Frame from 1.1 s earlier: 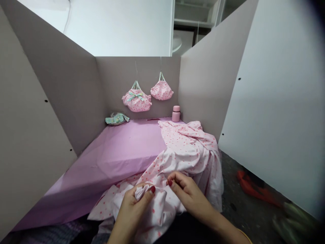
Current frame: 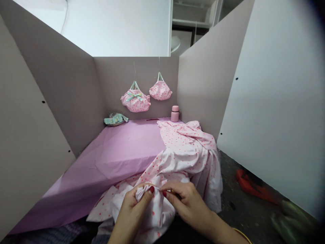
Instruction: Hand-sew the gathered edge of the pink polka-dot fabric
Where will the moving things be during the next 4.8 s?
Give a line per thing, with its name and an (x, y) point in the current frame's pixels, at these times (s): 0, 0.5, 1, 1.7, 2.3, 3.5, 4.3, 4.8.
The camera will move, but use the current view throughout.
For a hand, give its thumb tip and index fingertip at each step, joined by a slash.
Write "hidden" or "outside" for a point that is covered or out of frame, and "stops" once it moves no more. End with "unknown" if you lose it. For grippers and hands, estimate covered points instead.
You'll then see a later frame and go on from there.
pink polka-dot fabric: (168, 170) (168, 170) (168, 170) (168, 170) (168, 170) (169, 170) (169, 171) (174, 166)
left hand: (154, 188)/(157, 193) (154, 188)/(156, 195) (155, 188)/(158, 191) (156, 190)/(156, 195) (155, 192)/(157, 194) (157, 191)/(157, 195) (160, 193)/(159, 196) unknown
right hand: (166, 193)/(156, 196) (166, 193)/(157, 197) (165, 193)/(155, 194) (166, 195)/(155, 192) (166, 195)/(155, 193) (165, 195)/(159, 198) (163, 196)/(156, 199) (168, 188)/(163, 184)

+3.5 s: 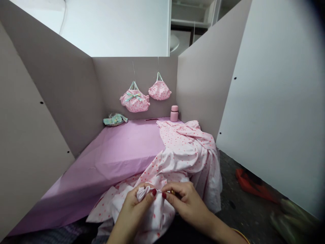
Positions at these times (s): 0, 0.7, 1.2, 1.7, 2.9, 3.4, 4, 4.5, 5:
pink polka-dot fabric: (168, 170) (168, 171) (173, 166) (175, 162) (168, 169) stops
sewing needle with white thread: (160, 192) (160, 193) (164, 189) (163, 181) (176, 175) (170, 181) (168, 184) (166, 187) (165, 196)
right hand: (164, 195)/(158, 198) (162, 196)/(155, 199) (167, 188)/(162, 184) (166, 183)/(160, 181) (180, 175)/(178, 176) (171, 182)/(171, 186) unknown

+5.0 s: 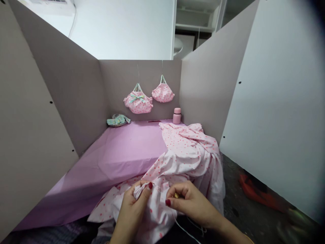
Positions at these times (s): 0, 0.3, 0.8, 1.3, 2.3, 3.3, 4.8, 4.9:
sewing needle with white thread: (168, 198) (169, 185) (169, 188) (166, 188) (163, 191) (163, 192) (163, 196) (164, 195)
left hand: (153, 185)/(153, 190) (154, 185)/(155, 189) (161, 189)/(158, 195) (159, 189)/(159, 192) (159, 193)/(163, 192) (160, 191)/(160, 196) (161, 194)/(159, 197) (160, 193)/(159, 196)
right hand: (163, 202)/(168, 208) (166, 192)/(161, 181) (169, 188)/(171, 194) (170, 192)/(161, 194) (168, 196)/(158, 194) (169, 197)/(156, 192) (165, 198)/(159, 198) (165, 197)/(160, 197)

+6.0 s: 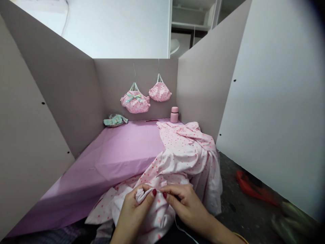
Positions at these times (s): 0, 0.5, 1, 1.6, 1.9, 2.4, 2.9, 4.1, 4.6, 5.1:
sewing needle with white thread: (160, 191) (160, 193) (160, 193) (160, 195) (160, 193) (159, 193) (160, 196) hidden (158, 187) (227, 169)
left hand: (156, 191)/(155, 196) (156, 191)/(155, 193) (156, 192)/(157, 194) (158, 192)/(159, 195) (157, 190)/(158, 194) (160, 192)/(160, 195) (160, 193)/(159, 202) (149, 183)/(147, 192) stops
right hand: (165, 196)/(154, 193) (164, 196)/(155, 193) (163, 197)/(156, 194) (162, 195)/(159, 201) (163, 192)/(159, 191) (161, 193)/(160, 193) (162, 195)/(157, 201) unknown

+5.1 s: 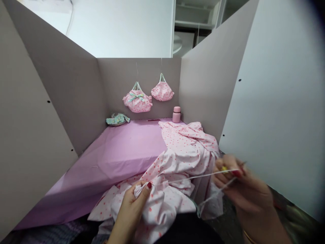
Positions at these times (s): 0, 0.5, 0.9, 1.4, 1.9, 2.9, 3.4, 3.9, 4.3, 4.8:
sewing needle with white thread: (233, 170) (214, 183) (168, 190) (170, 186) (164, 190) stops
left hand: (152, 183)/(152, 191) (152, 184)/(153, 190) (151, 185)/(151, 193) (157, 188)/(156, 194) (156, 189)/(159, 192) (159, 192)/(163, 190) (157, 193)/(158, 196) (159, 194)/(161, 197) (158, 190)/(160, 193) (158, 190)/(158, 193)
right hand: (237, 170)/(237, 176) (214, 191)/(202, 184) (163, 195)/(171, 201) (174, 186)/(169, 193) (170, 194)/(157, 191) (169, 196)/(155, 189) (170, 197)/(157, 193) (168, 196)/(155, 190) stops

